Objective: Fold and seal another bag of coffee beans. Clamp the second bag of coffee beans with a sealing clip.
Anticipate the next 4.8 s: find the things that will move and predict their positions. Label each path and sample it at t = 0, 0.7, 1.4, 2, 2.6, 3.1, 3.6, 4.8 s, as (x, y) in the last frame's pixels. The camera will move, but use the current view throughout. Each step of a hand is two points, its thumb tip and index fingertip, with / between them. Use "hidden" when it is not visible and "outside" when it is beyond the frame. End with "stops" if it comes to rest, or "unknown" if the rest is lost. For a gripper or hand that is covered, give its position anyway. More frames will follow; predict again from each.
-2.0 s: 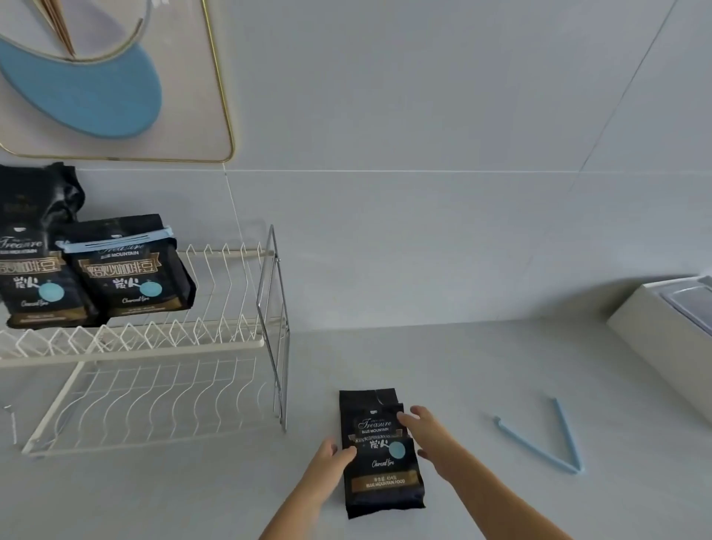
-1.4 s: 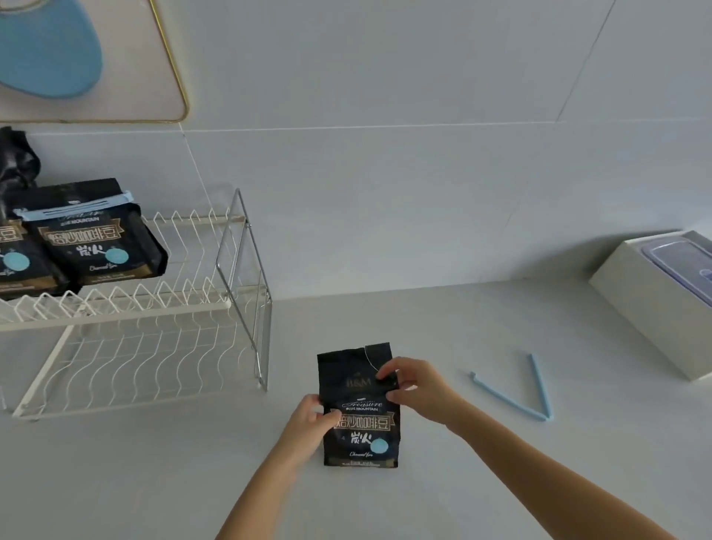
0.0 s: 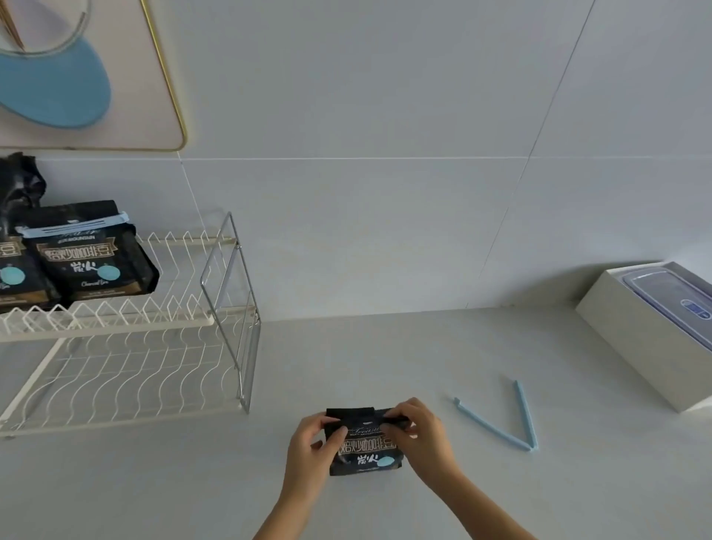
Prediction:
black coffee bean bag: (365, 442) (365, 457) (364, 448) (364, 452) (357, 469) (349, 475) stops
light blue sealing clip: (511, 422) (511, 422) (421, 400) (372, 431) (345, 441) (349, 434) (348, 436) (358, 443)
left hand: (343, 432)/(342, 427) (353, 447)/(350, 439) (346, 430)/(348, 425) (346, 436)/(347, 430) (341, 448)/(350, 444) (338, 452)/(341, 455) (337, 464)/(332, 471) (311, 440)/(324, 444)
right hand: (384, 431)/(383, 425) (424, 434)/(429, 409) (441, 430)/(439, 429) (396, 431)/(397, 410) (321, 441)/(339, 420) (301, 437)/(318, 434) (306, 438)/(322, 442) (311, 441)/(330, 444)

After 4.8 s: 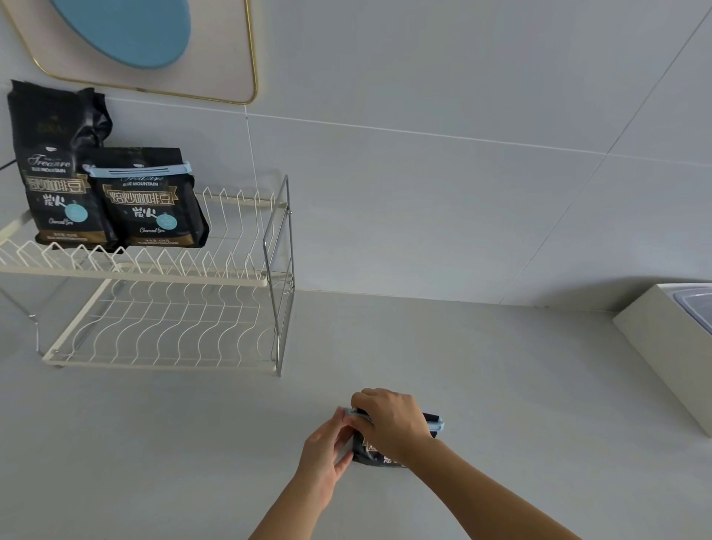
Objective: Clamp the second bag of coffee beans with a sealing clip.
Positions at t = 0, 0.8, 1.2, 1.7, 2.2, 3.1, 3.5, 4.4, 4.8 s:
left hand: (347, 411)/(357, 416) (346, 408)/(355, 412) (349, 407)/(358, 411) (352, 407)/(359, 405) (353, 404)/(355, 403) (355, 404)/(369, 411) (355, 400)/(365, 407) (354, 400)/(370, 415) (355, 398)/(373, 412)

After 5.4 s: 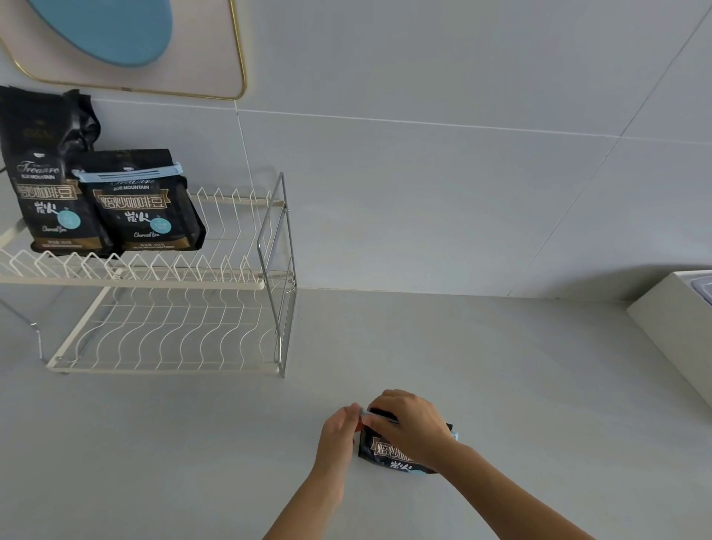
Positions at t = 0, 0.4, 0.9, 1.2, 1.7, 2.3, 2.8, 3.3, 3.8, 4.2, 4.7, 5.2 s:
black coffee bean bag: (390, 449) (391, 446) (382, 448) (382, 449) (388, 460) (387, 455) (397, 438) stops
light blue sealing clip: (408, 425) (402, 424) (408, 424) (407, 428) (407, 434) (390, 430) (457, 405) (446, 438) (471, 471) (469, 498) (474, 432) (421, 409)
left hand: (359, 402)/(374, 421) (362, 406)/(371, 409) (358, 404)/(373, 414) (356, 404)/(373, 417) (357, 408)/(377, 423) (356, 406)/(368, 407) (376, 415)/(373, 400) (379, 414)/(378, 411) (379, 415)/(377, 410) (379, 413)/(375, 409) (379, 413)/(376, 410) (378, 414)/(378, 415)
right hand: (366, 410)/(373, 418) (371, 420)/(370, 405) (356, 412)/(363, 407) (356, 414)/(369, 416) (357, 419)/(380, 431) (365, 429)/(368, 409) (447, 392)/(443, 400) (441, 400)/(431, 404) (452, 458)/(449, 434) (449, 510)/(451, 460) (480, 470)/(480, 456) (433, 423)/(446, 417)

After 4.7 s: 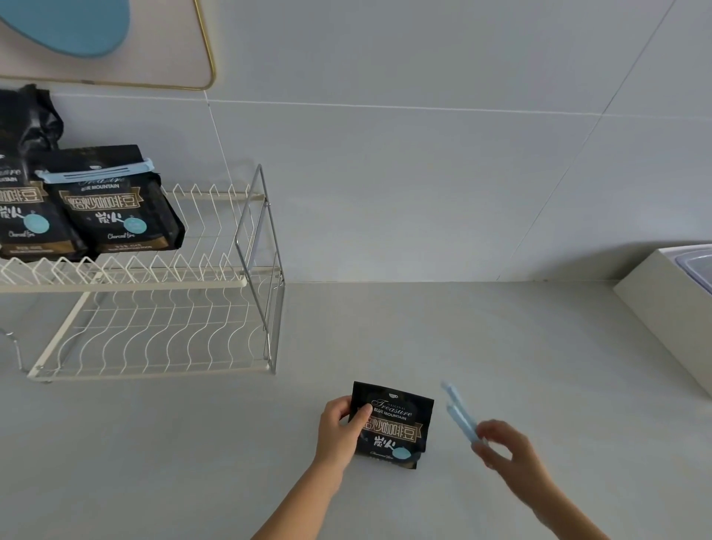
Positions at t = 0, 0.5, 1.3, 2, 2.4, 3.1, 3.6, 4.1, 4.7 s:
black coffee bean bag: (392, 425) (390, 425) (387, 425) (377, 439) (372, 440) (375, 436) stops
light blue sealing clip: (466, 418) (413, 398) (384, 395) (385, 407) (387, 408) (388, 407) (386, 403) stops
left hand: (371, 404)/(368, 402) (370, 406)/(370, 407) (369, 403)/(371, 409) (361, 414)/(360, 419) (342, 404)/(338, 407) (346, 402)/(342, 402) (353, 402)/(345, 406) (349, 399)/(346, 404) (344, 398)/(341, 406)
right hand: (473, 454)/(473, 441) (424, 412)/(437, 404) (385, 400)/(379, 379) (340, 390)/(340, 388) (336, 395)/(343, 390) (338, 396)/(344, 389) (342, 399)/(352, 394) (346, 395)/(360, 398) (346, 394)/(352, 395)

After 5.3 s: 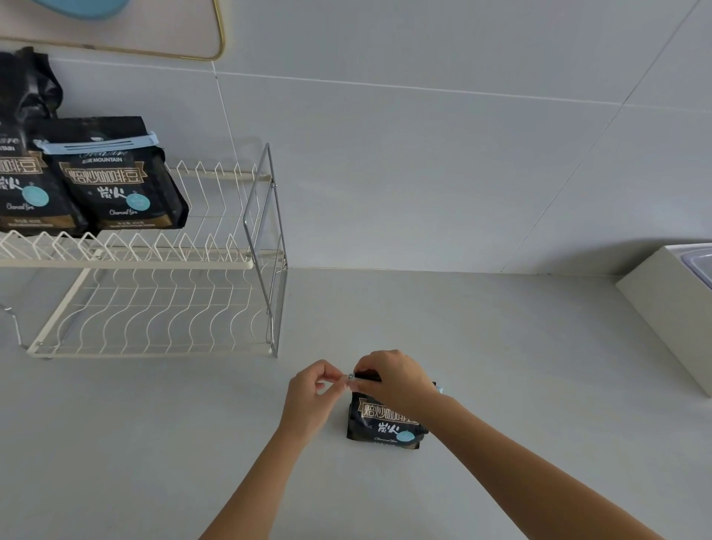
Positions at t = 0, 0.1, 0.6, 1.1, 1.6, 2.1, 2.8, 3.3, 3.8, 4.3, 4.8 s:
black coffee bean bag: (387, 415) (387, 416) (383, 421) (381, 423) (386, 424) (384, 424) (382, 430) (380, 434) (395, 427) (402, 424) (388, 414)
light blue sealing clip: (393, 385) (393, 386) (392, 392) (392, 394) (392, 400) (393, 397) (394, 404) (393, 409) (397, 410) (403, 411) (384, 400)
left hand: (350, 378)/(346, 383) (348, 380)/(346, 386) (344, 384)/(345, 389) (344, 389)/(345, 393) (352, 380)/(355, 382) (351, 376)/(357, 385) (351, 392)/(359, 393) (352, 394)/(371, 402) (397, 385)/(401, 385) (413, 405)/(418, 402) (399, 386)/(400, 380)
right hand: (347, 379)/(356, 378) (348, 380)/(355, 378) (348, 380)/(353, 384) (346, 384)/(354, 385) (354, 381)/(358, 382) (350, 385)/(356, 379) (356, 391)/(360, 389) (352, 393)/(363, 401) (429, 375)/(415, 389) (430, 379)/(407, 386) (426, 389)/(405, 398)

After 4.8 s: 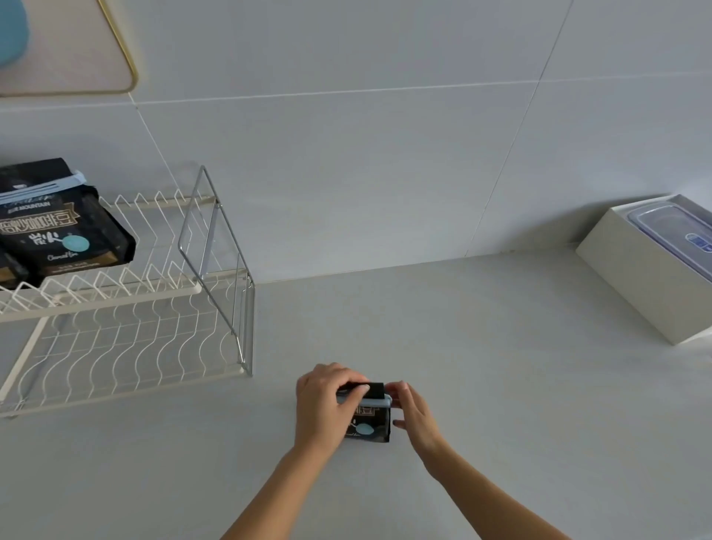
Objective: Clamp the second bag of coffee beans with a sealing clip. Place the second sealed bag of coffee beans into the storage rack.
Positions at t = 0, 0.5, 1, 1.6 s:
black coffee bean bag: (362, 414) (353, 399) (278, 315) (112, 195)
light blue sealing clip: (356, 401) (352, 382) (276, 292) (100, 175)
left hand: (367, 385)/(367, 379) (332, 391)/(327, 379) (238, 336)/(225, 298) (63, 202)/(60, 176)
right hand: (397, 383)/(379, 395) (377, 390)/(378, 391) (318, 300)/(314, 302) (149, 195)/(165, 168)

